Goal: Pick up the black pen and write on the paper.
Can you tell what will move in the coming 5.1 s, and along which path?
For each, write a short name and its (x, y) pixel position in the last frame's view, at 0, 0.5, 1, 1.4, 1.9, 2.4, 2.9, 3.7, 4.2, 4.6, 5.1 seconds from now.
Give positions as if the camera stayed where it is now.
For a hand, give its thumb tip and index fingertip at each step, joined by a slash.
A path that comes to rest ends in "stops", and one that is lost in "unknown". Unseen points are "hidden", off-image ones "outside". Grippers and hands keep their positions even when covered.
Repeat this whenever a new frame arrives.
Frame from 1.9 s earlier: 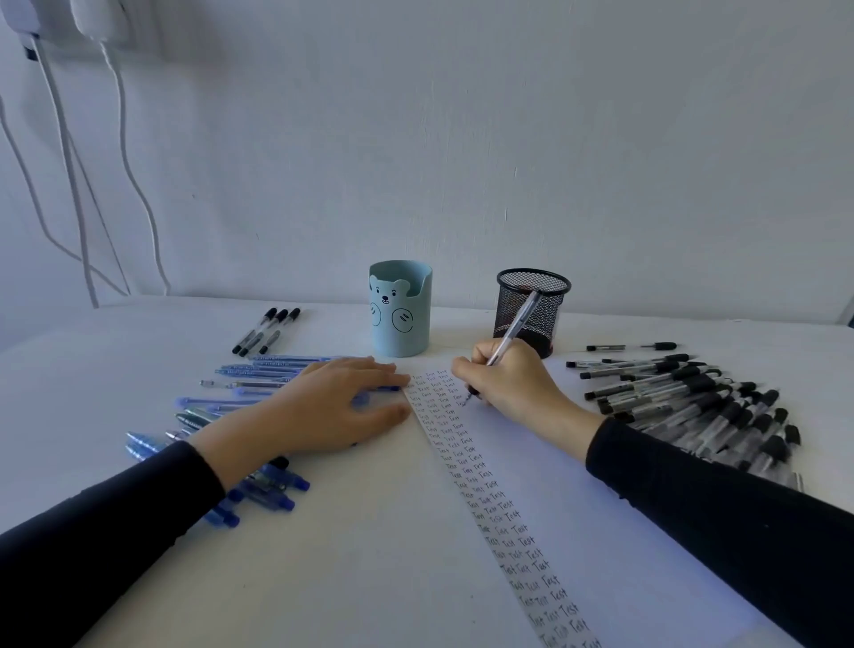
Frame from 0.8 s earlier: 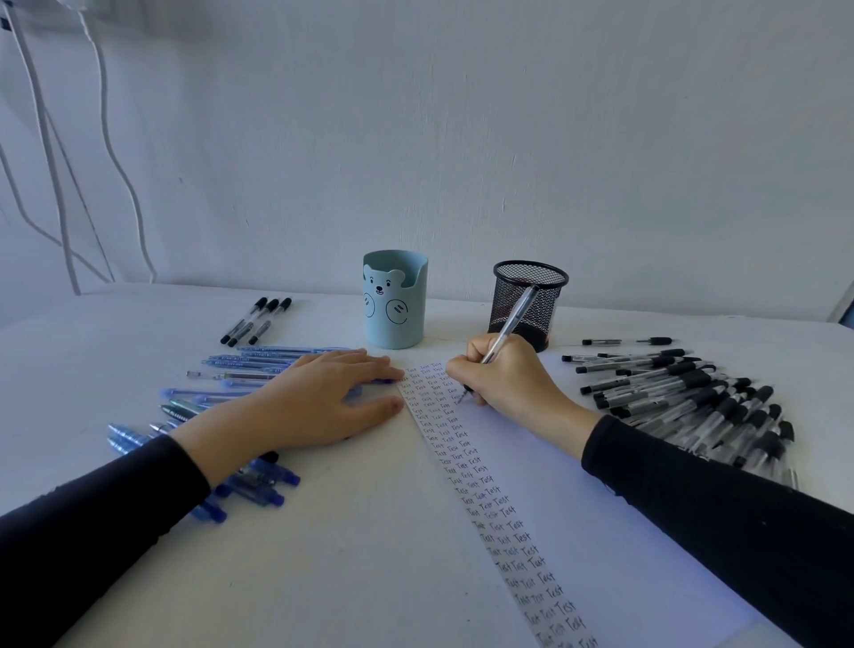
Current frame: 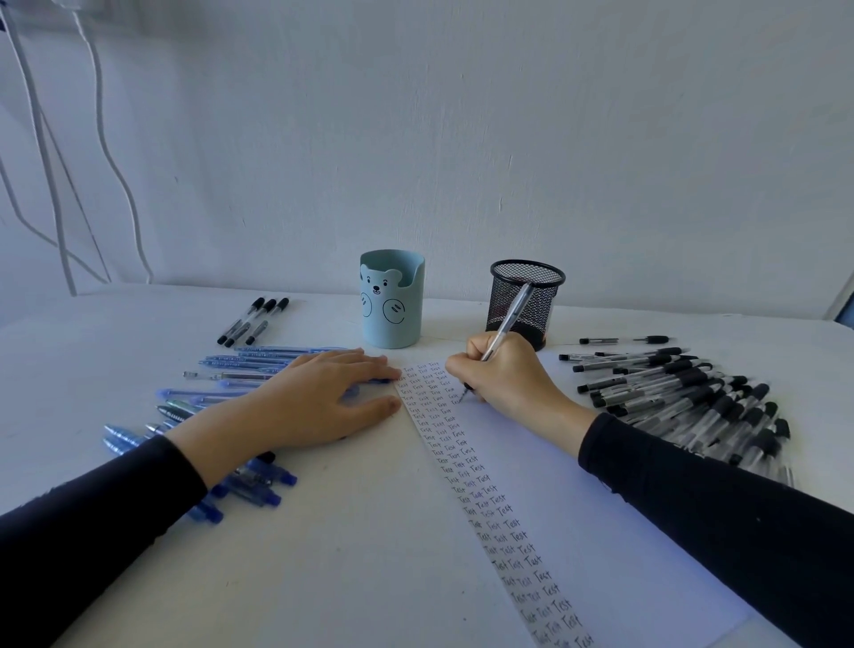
black pen with clear barrel: (495, 341) (496, 322) (484, 399) (490, 396) (487, 392) (293, 252) (287, 279) (276, 322) stops
black pen with clear barrel: (624, 341) (624, 341) (624, 341) (624, 341) (615, 293) (574, 261) (533, 305) (505, 349) stops
left hand: (396, 399)/(404, 371) (396, 401)/(404, 371) (398, 403)/(404, 371) (399, 369)/(414, 358) (459, 392)/(475, 379) (279, 271)/(286, 262) (260, 326)/(252, 341) (401, 393)/(403, 373) stops
right hand: (456, 362)/(487, 378) (464, 287)/(465, 305) (467, 397)/(441, 369) (612, 316)/(584, 321) (601, 287)/(597, 280) (536, 242)/(523, 260) (497, 271)/(455, 298) (451, 369)/(473, 392) (451, 373)/(478, 394) (455, 373)/(481, 393) (460, 374)/(485, 393)

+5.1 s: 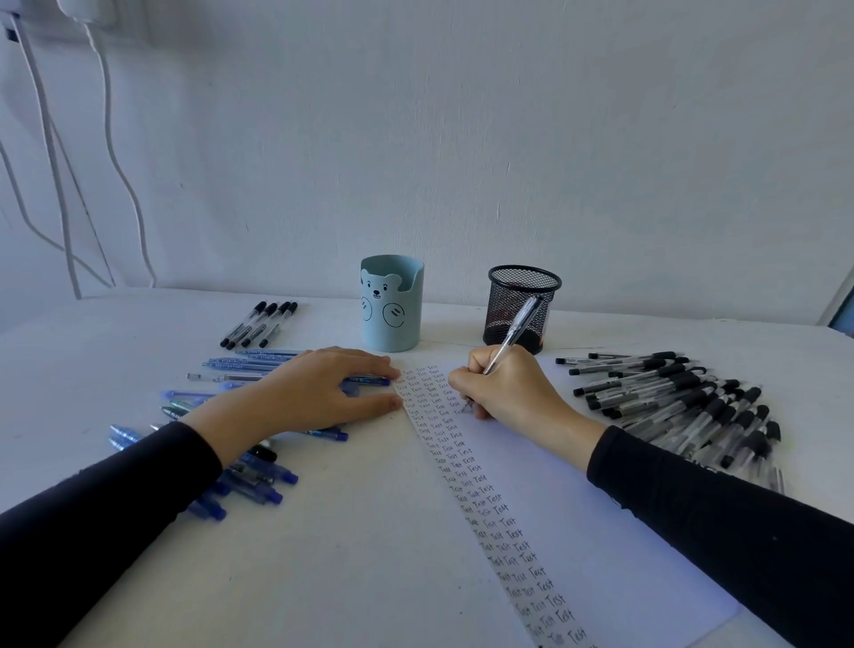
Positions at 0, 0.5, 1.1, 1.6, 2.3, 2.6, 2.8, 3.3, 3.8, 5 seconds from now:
black pen with clear barrel: (502, 351) (503, 351) (500, 344) (474, 399) (483, 397) (380, 211) (294, 293) (294, 308) (293, 325) (293, 325)
black pen with clear barrel: hidden hidden hidden hidden hidden (589, 301) (541, 331) (520, 341) (520, 321) (499, 359)
left hand: (401, 397)/(405, 374) (401, 395)/(405, 373) (400, 398)/(404, 374) (402, 400)/(404, 375) (453, 403)/(461, 383) (357, 245)/(357, 235) (295, 295)/(290, 297) (287, 328)/(278, 342) (409, 386)/(405, 359) (412, 409)/(408, 374)
right hand: (458, 377)/(482, 395) (462, 376)/(487, 393) (479, 346)/(472, 356) (459, 399)/(440, 384) (568, 322)/(571, 325) (537, 279)/(534, 276) (501, 324)/(501, 335) (479, 295)/(483, 327) (495, 296)/(452, 318) (448, 380)/(477, 402)

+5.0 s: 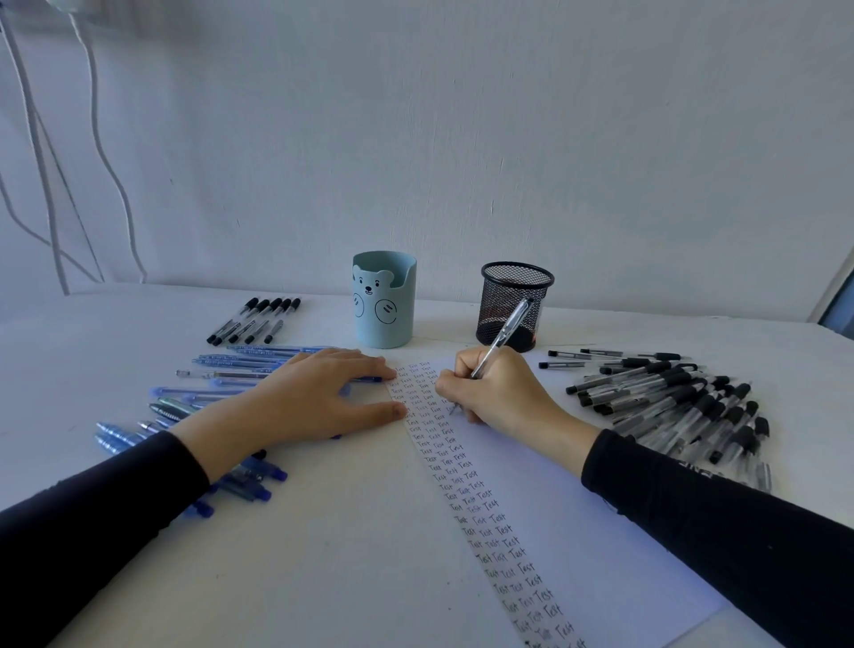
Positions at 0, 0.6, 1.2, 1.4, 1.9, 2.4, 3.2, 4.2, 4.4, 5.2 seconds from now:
black pen with clear barrel: (491, 355) (491, 353) (492, 350) (517, 339) (489, 343) (479, 386) (342, 221) hidden hidden hidden
black pen with clear barrel: (587, 363) (587, 363) (587, 363) (587, 363) (587, 363) (587, 363) (572, 314) (526, 353) (500, 349) (489, 355)
left hand: (403, 406)/(400, 371) (404, 405)/(399, 371) (403, 408)/(400, 371) (403, 408)/(400, 374) (403, 409)/(400, 372) (406, 406)/(403, 370) (331, 249)/(329, 242) (403, 383)/(399, 369) (407, 392)/(401, 372) (408, 392)/(401, 372)
right hand: (440, 377)/(469, 399) (444, 380)/(476, 398) (449, 380)/(484, 397) (459, 340)/(471, 386) (475, 345)/(462, 344) (537, 343)/(523, 353) (521, 295)/(549, 314) (446, 362)/(469, 383) (447, 370)/(480, 402) (440, 382)/(469, 406)

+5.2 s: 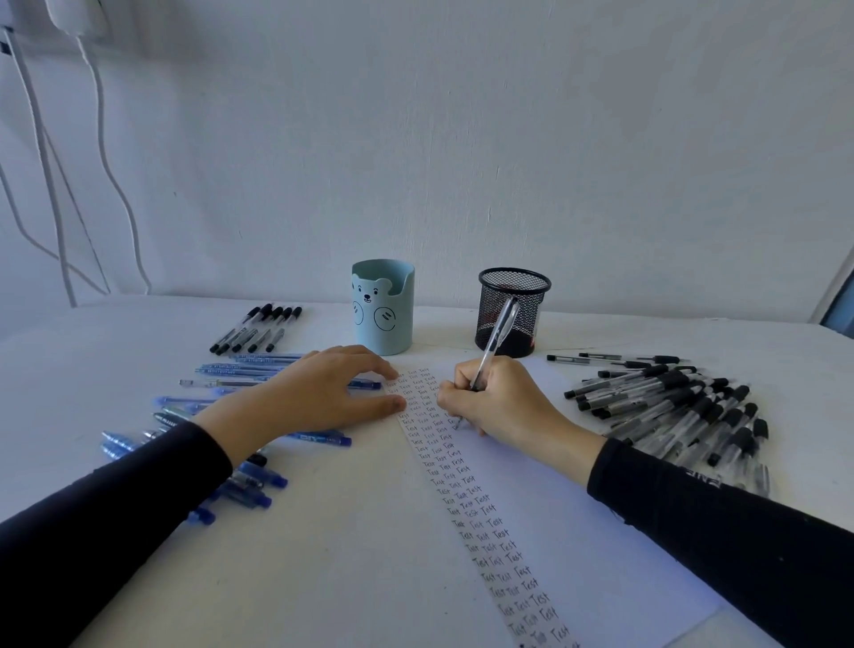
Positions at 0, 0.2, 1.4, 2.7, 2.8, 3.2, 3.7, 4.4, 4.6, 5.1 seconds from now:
black pen with clear barrel: (486, 361) (487, 362) (516, 334) (484, 396) (484, 396) (485, 395) (331, 231) hidden hidden hidden
black pen with clear barrel: (598, 362) (598, 362) (598, 362) (598, 362) (598, 362) (610, 285) (562, 278) (507, 343) (516, 364) (500, 371)
left hand: (406, 398)/(400, 378) (406, 398)/(400, 380) (404, 400)/(400, 379) (393, 364)/(394, 356) (424, 362)/(425, 347) (449, 394)/(452, 377) (309, 268)/(308, 259) (332, 327)/(331, 323) (419, 395)/(415, 377) (416, 412)/(414, 379)
right hand: (438, 388)/(466, 412) (442, 390)/(471, 414) (470, 327)/(475, 396) (550, 337)/(542, 345) (571, 350)/(561, 340) (598, 276)/(599, 273) (515, 262)/(535, 266) (469, 329)/(450, 366) (433, 384)/(468, 403) (447, 393)/(471, 412)

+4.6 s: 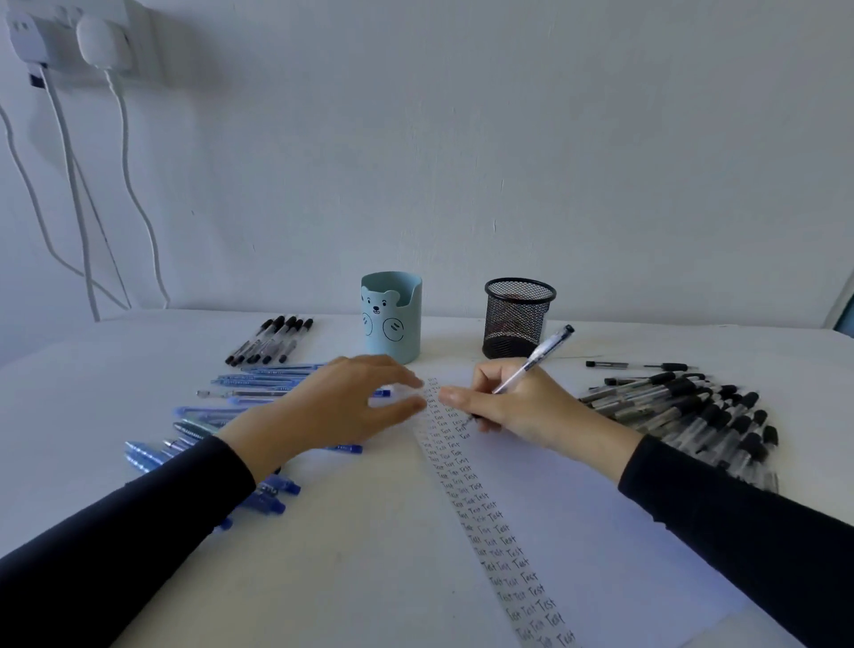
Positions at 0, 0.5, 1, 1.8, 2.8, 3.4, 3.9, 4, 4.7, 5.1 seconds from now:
black pen with clear barrel: (520, 373) (505, 379) (505, 377) (508, 376) (487, 365) (475, 417) (419, 363) (431, 291) hidden hidden
black pen with clear barrel: (638, 366) (638, 366) (638, 366) (638, 366) (638, 366) (627, 341) (619, 323) (617, 288) (500, 375) (541, 322)
left hand: (427, 403)/(424, 386) (424, 421)/(422, 388) (425, 420)/(424, 389) (425, 421)/(423, 388) (426, 423)/(423, 391) (429, 407)/(433, 378) (433, 374)/(442, 362) (398, 322)/(404, 308) (282, 338)/(264, 348) (348, 336)/(339, 351)
right hand: (440, 393)/(475, 411) (455, 401)/(478, 420) (453, 403)/(482, 423) (464, 402)/(491, 417) (472, 369)/(451, 346) (565, 329)/(563, 345) (601, 313)/(605, 307) (608, 272)/(609, 262) (444, 369)/(454, 369) (485, 303)/(464, 300)

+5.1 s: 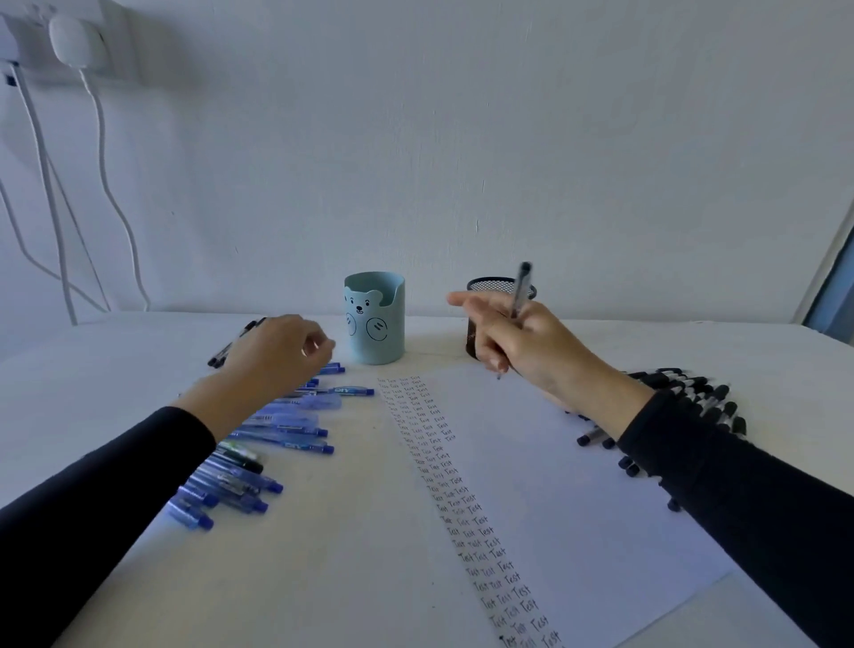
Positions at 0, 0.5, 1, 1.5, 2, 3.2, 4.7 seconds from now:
black pen with clear barrel: (514, 318) (505, 384) (493, 384) (492, 384) (494, 382) (461, 360) (330, 260)
left hand: (331, 336)/(322, 350) (391, 406)/(380, 381) (391, 408)/(386, 386) (390, 408)/(385, 386) (391, 407)/(386, 386) (392, 407)/(386, 384) (317, 286)/(313, 283)
right hand: (464, 301)/(444, 298) (434, 397)/(463, 422) (438, 403)/(461, 428) (440, 405)/(460, 428) (444, 405)/(468, 427) (455, 363)/(438, 353) (508, 348)/(496, 345)

